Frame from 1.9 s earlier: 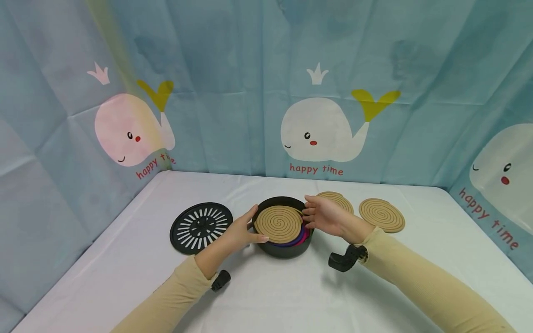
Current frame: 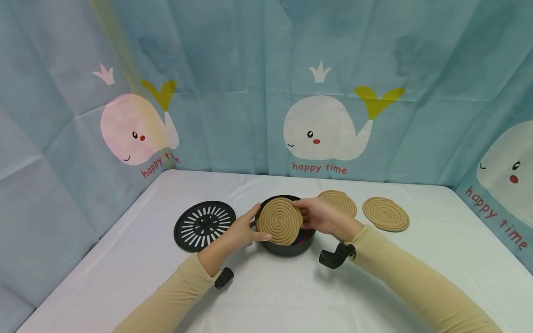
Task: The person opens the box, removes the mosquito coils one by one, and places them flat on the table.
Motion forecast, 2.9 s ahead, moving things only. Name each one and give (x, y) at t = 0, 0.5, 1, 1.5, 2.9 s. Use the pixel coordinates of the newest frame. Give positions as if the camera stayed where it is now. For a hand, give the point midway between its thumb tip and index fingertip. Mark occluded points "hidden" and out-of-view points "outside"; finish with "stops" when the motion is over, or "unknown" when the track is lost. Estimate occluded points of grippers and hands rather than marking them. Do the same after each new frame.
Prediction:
tan mosquito coil: (279, 222) (279, 222) (284, 222) (298, 216) (350, 208)
right hand: (286, 207) (279, 217) (287, 216) (303, 210) (356, 204)

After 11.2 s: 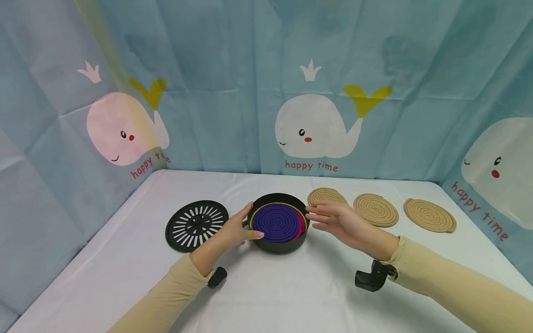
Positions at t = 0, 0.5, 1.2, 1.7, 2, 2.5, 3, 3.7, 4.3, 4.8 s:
purple mosquito coil: (277, 223) (277, 223) (277, 223) (276, 223) (276, 223) (276, 220) (278, 220) (280, 218) (300, 209) (320, 211)
right hand: (311, 205) (293, 196) (287, 197) (288, 199) (290, 198) (289, 199) (285, 207) (288, 208) (311, 199) (331, 202)

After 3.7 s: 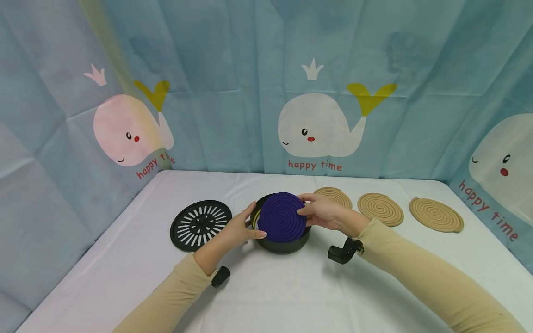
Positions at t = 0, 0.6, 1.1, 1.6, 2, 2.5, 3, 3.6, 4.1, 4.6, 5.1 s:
purple mosquito coil: (282, 217) (302, 209) (323, 211) (346, 220) (347, 239) (340, 248) (340, 253) stops
right hand: (290, 208) (313, 199) (334, 202) (354, 209) (354, 228) (345, 237) (359, 231) (350, 217) (314, 199) (284, 200) (275, 200)

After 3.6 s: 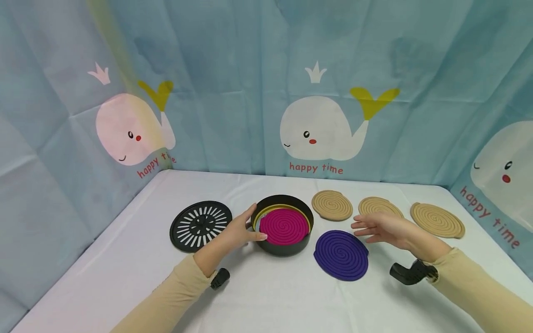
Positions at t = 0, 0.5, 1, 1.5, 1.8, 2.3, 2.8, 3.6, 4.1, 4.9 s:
magenta mosquito coil: (284, 227) (284, 227) (284, 227) (283, 226) (283, 226) (283, 227) (281, 223) (282, 222) (287, 217) (314, 214)
right hand: (351, 220) (315, 202) (285, 202) (276, 202) (275, 203) (275, 202) (278, 195) (282, 208) (291, 200) (320, 198)

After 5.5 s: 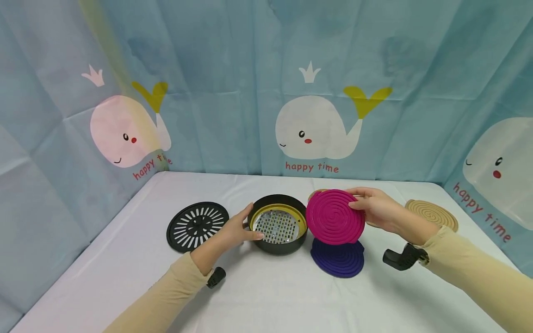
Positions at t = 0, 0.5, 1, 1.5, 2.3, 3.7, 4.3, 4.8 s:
magenta mosquito coil: (336, 217) (363, 220) (386, 230) (402, 248) (404, 261) stops
black slotted round lid: (198, 226) (198, 226) (198, 226) (198, 226) (198, 226) (198, 226) (199, 229) (217, 216)
left hand: (252, 220) (252, 220) (252, 220) (251, 221) (251, 221) (192, 216) (195, 217) (213, 203)
right hand: (341, 200) (368, 204) (395, 214) (406, 234) (421, 241) (424, 219) (420, 223) (418, 224)

